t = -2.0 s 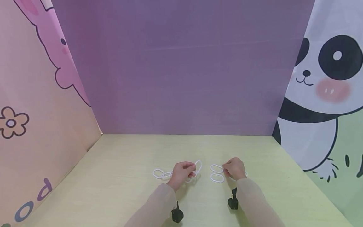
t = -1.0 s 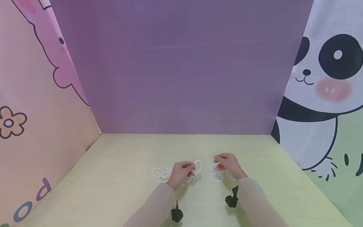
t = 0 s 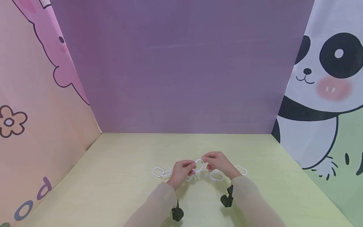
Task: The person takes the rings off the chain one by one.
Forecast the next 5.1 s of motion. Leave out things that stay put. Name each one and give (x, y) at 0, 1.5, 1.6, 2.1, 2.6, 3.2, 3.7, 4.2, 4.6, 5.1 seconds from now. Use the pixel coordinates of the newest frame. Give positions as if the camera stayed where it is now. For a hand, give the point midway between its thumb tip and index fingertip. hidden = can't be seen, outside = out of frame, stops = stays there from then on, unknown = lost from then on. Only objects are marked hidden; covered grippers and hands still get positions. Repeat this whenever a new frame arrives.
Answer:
white plastic ring chain: (173, 173) (173, 173) (173, 173) (174, 174) (177, 173) (179, 171) stops
white plastic oval ring: (199, 165) (196, 159) (196, 159) (197, 158) (197, 154) (198, 151) (199, 153) (199, 157) (199, 160) (200, 164)
right hand: (208, 157) (206, 156) (205, 155) (204, 152) (205, 149) (206, 146) (207, 148) (207, 151) (206, 154) (205, 156)

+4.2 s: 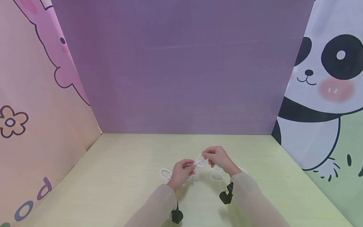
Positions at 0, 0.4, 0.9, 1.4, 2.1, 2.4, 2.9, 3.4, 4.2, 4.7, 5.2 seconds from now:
white plastic oval ring: (201, 159) (201, 163) (201, 166) (201, 167) (202, 168) (201, 168) (205, 168) (217, 172) (224, 178) (228, 183) (233, 186)
right hand: (208, 153) (207, 156) (207, 159) (206, 159) (206, 160) (206, 160) (209, 160) (220, 163) (228, 169) (232, 173) (235, 177)

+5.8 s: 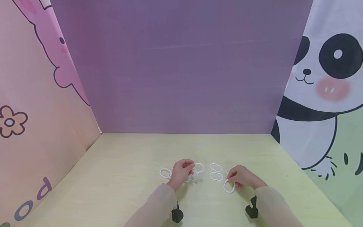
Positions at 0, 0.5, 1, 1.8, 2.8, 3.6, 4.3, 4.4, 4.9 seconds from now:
right hand: (233, 178) (234, 179) (234, 179) (231, 163) (222, 156) (209, 158) (204, 161) stops

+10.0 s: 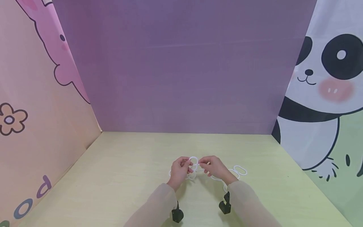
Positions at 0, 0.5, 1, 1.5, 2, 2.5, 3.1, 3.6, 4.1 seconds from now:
white plastic oval ring: (197, 166) (197, 167) (199, 166) (201, 166) (202, 165) (202, 167) (203, 169) stops
right hand: (205, 162) (205, 162) (207, 162) (209, 162) (211, 162) (212, 165) (213, 167) (214, 165) (209, 157)

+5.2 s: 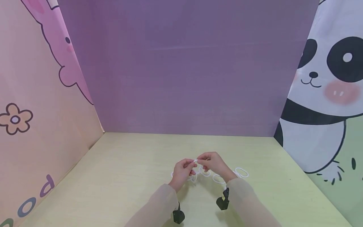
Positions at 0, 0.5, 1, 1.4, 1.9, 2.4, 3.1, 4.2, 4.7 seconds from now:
white plastic oval ring: (197, 165) (196, 165) (195, 163) (195, 160) (199, 160) (199, 161) (199, 161) (208, 170) (211, 179)
right hand: (203, 159) (203, 159) (203, 157) (205, 155) (209, 156) (209, 157) (210, 159) (217, 166) (221, 173)

